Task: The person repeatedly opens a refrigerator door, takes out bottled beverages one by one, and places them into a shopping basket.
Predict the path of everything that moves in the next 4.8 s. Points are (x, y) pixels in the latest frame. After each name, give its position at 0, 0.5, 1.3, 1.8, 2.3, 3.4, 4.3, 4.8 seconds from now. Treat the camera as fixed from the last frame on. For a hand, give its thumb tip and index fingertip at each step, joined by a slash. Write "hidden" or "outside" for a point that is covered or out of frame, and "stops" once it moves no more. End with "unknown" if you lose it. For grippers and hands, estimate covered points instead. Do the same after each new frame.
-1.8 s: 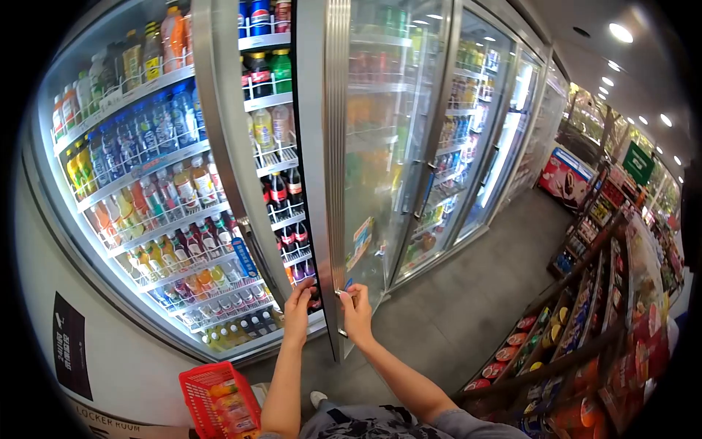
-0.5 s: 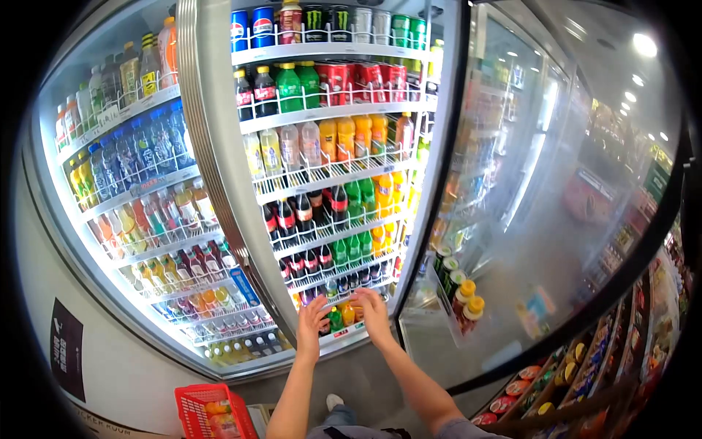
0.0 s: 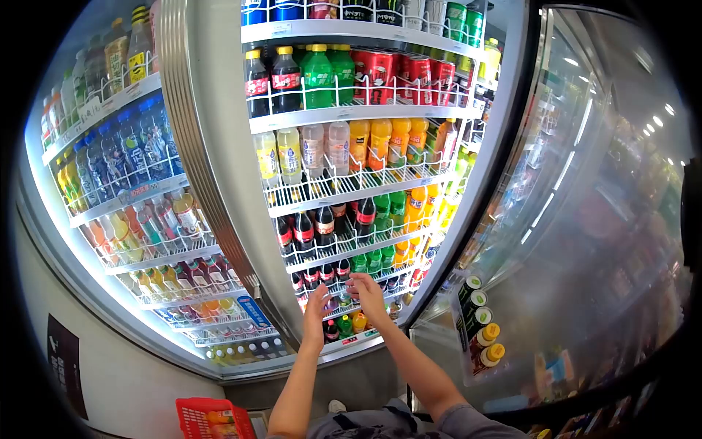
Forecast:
cola bottle with yellow cap and red label: (284, 235) (284, 235) (279, 237) (291, 251) (323, 259) (389, 314) (241, 394) (201, 421)
left hand: (311, 295)/(322, 287) (299, 250)/(298, 244) (283, 233)/(284, 228) (298, 252)/(285, 250) (337, 270)/(320, 262) (382, 335)/(379, 317) (237, 427)/(229, 411) outside/(194, 432)
right hand: (356, 282)/(350, 277) (333, 258)/(327, 257) (273, 226)/(278, 216) (288, 242)/(292, 231) (321, 236)/(329, 230) (390, 342)/(390, 324) (248, 423)/(241, 409) outside/(194, 437)

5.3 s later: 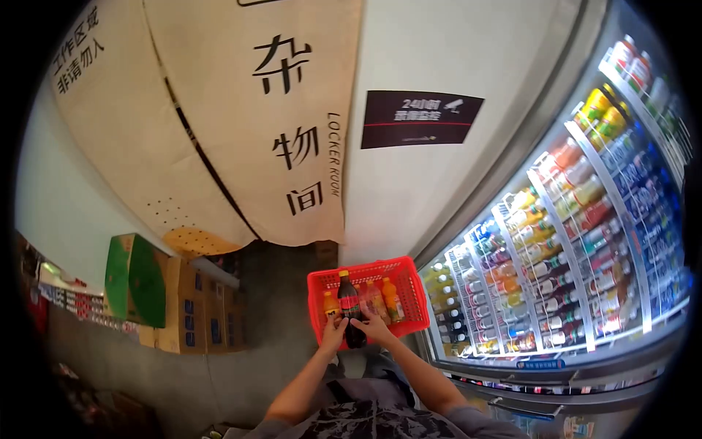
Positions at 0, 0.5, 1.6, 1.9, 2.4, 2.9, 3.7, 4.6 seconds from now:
cola bottle with yellow cap and red label: (350, 308) (337, 315) (333, 312) stops
left hand: (345, 318)/(340, 312) (332, 319)/(331, 317) (339, 323)/(336, 316) (370, 307)/(367, 297) (528, 361)/(532, 361) (548, 402)/(552, 399) (528, 411)/(532, 410) outside
right hand: (352, 319)/(356, 310) (335, 314)/(342, 312) (349, 317)/(353, 313) (384, 314)/(384, 308) (535, 366)/(537, 357) (574, 403)/(562, 398) (535, 437)/(520, 438) outside

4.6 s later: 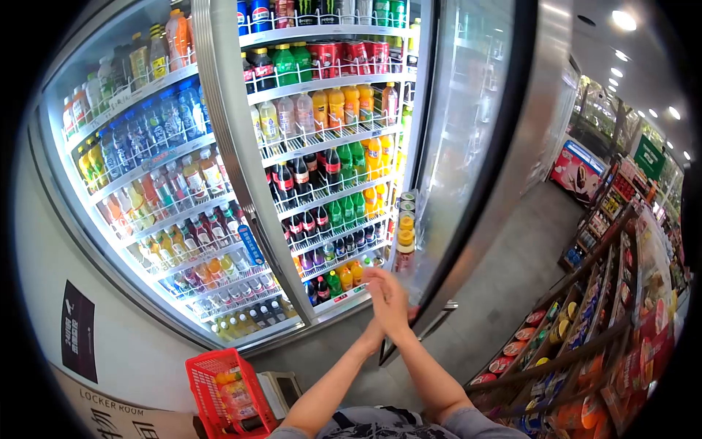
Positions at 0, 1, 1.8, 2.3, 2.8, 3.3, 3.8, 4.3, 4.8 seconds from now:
glass refrigerator door: (466, 176) (498, 152) stops
cola bottle with yellow cap and red label: (284, 184) (284, 184) (284, 184) (284, 180) (286, 187) (290, 180) (296, 183) (312, 203) (330, 222)
left hand: (394, 308)/(406, 305) (308, 219)/(315, 216) (289, 186)/(289, 185) (269, 171)/(276, 170) (268, 176)/(276, 173) (288, 176)/(282, 174) (301, 180)/(285, 174) (300, 183)/(306, 186) (320, 212)/(322, 209)
right hand: (372, 283)/(370, 272) (339, 209)/(336, 205) (309, 187)/(307, 186) (289, 168)/(291, 164) (293, 176)/(293, 175) (294, 177)/(292, 171) (305, 181)/(305, 174) (312, 206)/(317, 183) (326, 226)/(329, 217)

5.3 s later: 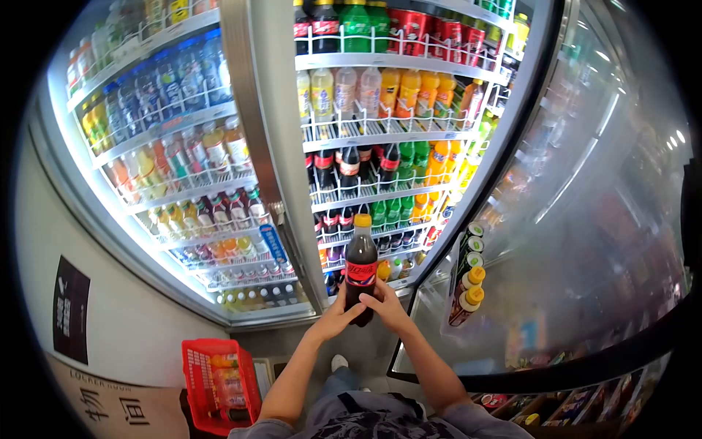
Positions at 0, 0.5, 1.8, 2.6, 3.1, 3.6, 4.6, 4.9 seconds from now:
cola bottle with yellow cap and red label: (361, 271) (243, 329) (183, 389) (219, 398) (223, 403) (222, 403) (228, 403) (228, 403)
left hand: (363, 304)/(350, 275) (265, 353)/(251, 332) (195, 391)/(194, 390) (225, 395)/(232, 403) (232, 402)/(234, 410) (237, 403)/(234, 409) (188, 353)/(189, 351) (202, 281)/(201, 275)
right hand: (360, 296)/(360, 274) (258, 349)/(250, 328) (193, 391)/(191, 387) (225, 398)/(224, 392) (228, 398)/(227, 395) (237, 401)/(223, 397) (191, 343)/(187, 340) (213, 275)/(209, 268)

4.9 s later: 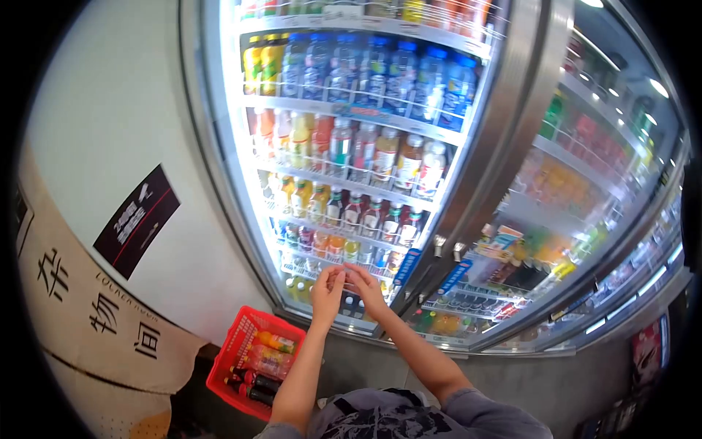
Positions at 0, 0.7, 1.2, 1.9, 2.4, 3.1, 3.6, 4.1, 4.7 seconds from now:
glass refrigerator door: (548, 214) (548, 214) (553, 213) (556, 239) (564, 287) (608, 325) (640, 332) stops
left hand: (342, 275)/(341, 269) (433, 274)/(433, 269) (402, 309)/(404, 306) (402, 306)/(407, 303) (468, 351)/(472, 346) (509, 411)/(514, 404) (514, 335)/(519, 331) (508, 267)/(511, 267) (521, 246)/(521, 244)
right hand: (353, 275)/(346, 265) (472, 268)/(464, 270) (459, 256)/(449, 271) (460, 286)/(446, 299) (501, 381)/(501, 382) (548, 405)/(560, 391) (548, 328)/(550, 320) (523, 271)/(519, 267) (530, 263)/(528, 260)

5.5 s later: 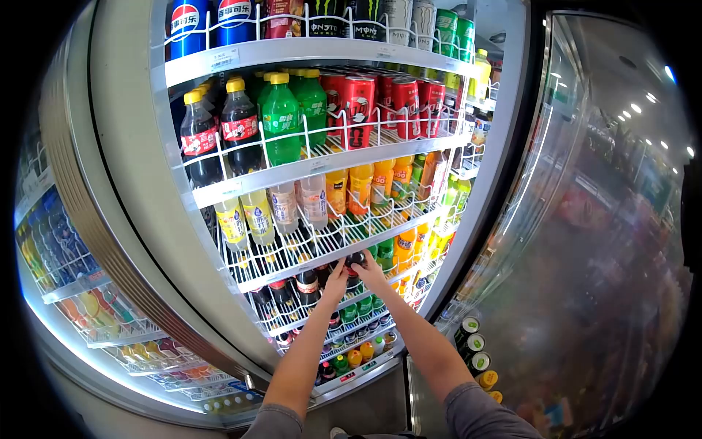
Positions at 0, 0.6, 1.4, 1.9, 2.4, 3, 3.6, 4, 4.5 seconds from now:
cola bottle with yellow cap and red label: (354, 264) (354, 272) (368, 317) (399, 356) (338, 411) outside outside outside outside
left hand: (346, 270)/(344, 260) (345, 289)/(337, 269) (360, 334)/(366, 320) (394, 387)/(393, 363) outside/(335, 423) outside outside outside outside
right hand: (352, 265)/(360, 249) (350, 278)/(361, 261) (362, 350)/(368, 328) (395, 393)/(397, 370) outside/(341, 425) outside outside outside outside

